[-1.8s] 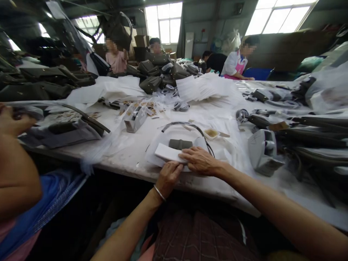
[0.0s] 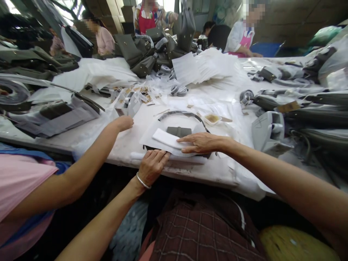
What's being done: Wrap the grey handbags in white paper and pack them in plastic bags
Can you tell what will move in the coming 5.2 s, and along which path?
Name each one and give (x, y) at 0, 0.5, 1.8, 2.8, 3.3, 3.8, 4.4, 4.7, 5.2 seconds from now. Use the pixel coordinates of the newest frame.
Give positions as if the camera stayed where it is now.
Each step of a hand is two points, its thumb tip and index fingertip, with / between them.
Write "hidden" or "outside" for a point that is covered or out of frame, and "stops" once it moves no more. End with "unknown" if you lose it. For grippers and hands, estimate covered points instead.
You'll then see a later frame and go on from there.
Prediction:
grey handbag wrapped in white sheet: (177, 138) (177, 139) (178, 139) (178, 136) (182, 138) (186, 138) stops
white foam pad: (171, 141) (172, 143) (176, 144) (177, 141) (182, 137) (186, 138) stops
white foam pad: (167, 157) (161, 153) hidden hidden hidden hidden hidden hidden hidden
brown cardboard strip: (226, 120) (226, 120) (226, 120) (226, 120) (226, 120) (226, 120) (226, 120) (226, 120) (226, 113)
left hand: (167, 157)/(170, 154) (169, 156)/(168, 159) (179, 151)/(182, 143) (180, 145)/(184, 141) (179, 145)/(186, 138) (178, 146)/(186, 139) (182, 148)/(190, 142) (193, 149)/(199, 143) (188, 153)/(194, 147)
right hand: (183, 152)/(177, 141) (185, 156)/(176, 144) (191, 152)/(184, 143) (188, 147)/(184, 144) unknown

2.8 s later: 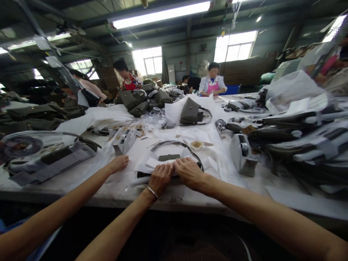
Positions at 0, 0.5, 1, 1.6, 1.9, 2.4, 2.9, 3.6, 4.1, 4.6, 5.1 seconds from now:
grey handbag wrapped in white sheet: (167, 163) (171, 165) (174, 164) stops
white foam pad: (166, 167) (170, 163) (173, 164) stops
brown cardboard strip: (208, 144) (208, 144) (208, 144) (208, 144) (208, 144) (207, 138) stops
left hand: (170, 171)/(174, 168) (169, 171)/(174, 164) (168, 173)/(174, 165) (171, 174)/(178, 168) (180, 173)/(186, 167) (176, 178)/(182, 172) (175, 175)/(180, 169) stops

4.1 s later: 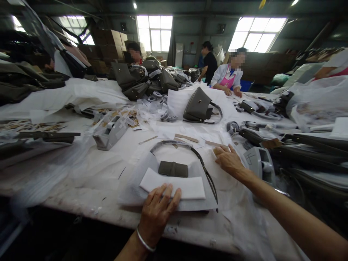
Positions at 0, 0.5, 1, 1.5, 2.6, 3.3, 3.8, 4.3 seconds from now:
grey handbag wrapped in white sheet: (173, 181) (173, 181) (173, 181) (173, 181) (173, 181) (172, 181) (164, 181) (161, 183)
white foam pad: (172, 186) (172, 186) (172, 186) (172, 186) (172, 186) (168, 186) (152, 181) (151, 182)
thin white paper strip: hidden hidden (230, 143) hidden (192, 172) (193, 167) (181, 168) (180, 173)
left hand: (173, 203)/(181, 191) (173, 203)/(181, 191) (172, 204)/(182, 191) (173, 202)/(182, 192) (180, 203)/(183, 194) (178, 202)/(192, 193) (153, 195)/(167, 183) (155, 193)/(168, 182)
right hand: (218, 161)/(217, 163) (205, 147)/(206, 146) (224, 123)/(224, 125) unknown

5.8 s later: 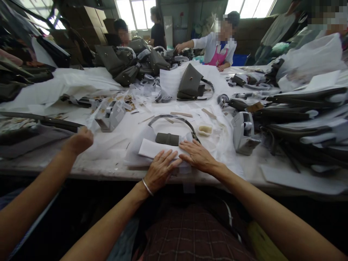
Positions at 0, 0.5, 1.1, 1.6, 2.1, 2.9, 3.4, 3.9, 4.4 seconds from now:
thin white paper strip: (188, 170) (189, 172) (188, 174) (187, 179) (187, 159) (185, 152) (186, 150) (187, 146) (186, 147)
left hand: (172, 168)/(181, 159) (184, 164)/(184, 162) (182, 161)/(185, 160) (184, 160)/(187, 158) (186, 163)/(188, 159) (188, 160)/(185, 159) (183, 156)/(183, 158) (189, 164)/(190, 155) (188, 163)/(190, 155)
right hand: (181, 154)/(178, 146) (181, 156)/(178, 148) (195, 186)/(187, 179) (194, 190)/(185, 191) (188, 166)/(185, 166) (188, 153)/(186, 156) (186, 149)/(186, 150) (185, 146)/(189, 147) (243, 128)/(242, 129)

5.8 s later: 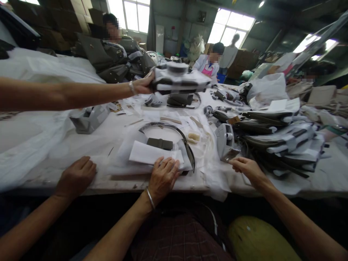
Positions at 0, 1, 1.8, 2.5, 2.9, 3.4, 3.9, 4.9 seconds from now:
grey handbag wrapped in white sheet: (159, 151) (159, 151) (160, 152) (172, 153) (171, 154) (172, 155) stops
white foam pad: (156, 155) (156, 155) (156, 156) (172, 156) (171, 157) (173, 160) (169, 161) (170, 161)
thin white paper strip: (177, 153) (177, 153) (178, 150) (192, 153) stops
piece of clear tape: (229, 160) (172, 141) hidden hidden hidden hidden hidden hidden
left hand: (180, 171)/(181, 162) (179, 169)/(180, 161) (141, 164)/(149, 152) (143, 147)/(138, 142) (142, 150)/(142, 142) (142, 151)/(146, 145) (147, 175)/(151, 167) (145, 175)/(152, 168)
right hand: (229, 159)/(232, 163) (177, 149)/(174, 143) (177, 171)/(170, 157) (166, 168)/(163, 152) (166, 166)/(161, 153) (162, 169)/(160, 160) (162, 177)/(154, 164) (159, 173)/(154, 161)

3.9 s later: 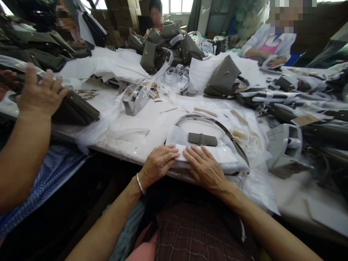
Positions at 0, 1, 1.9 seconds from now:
right hand: (190, 167)/(183, 152) (187, 163)/(183, 150) (184, 158)/(183, 149)

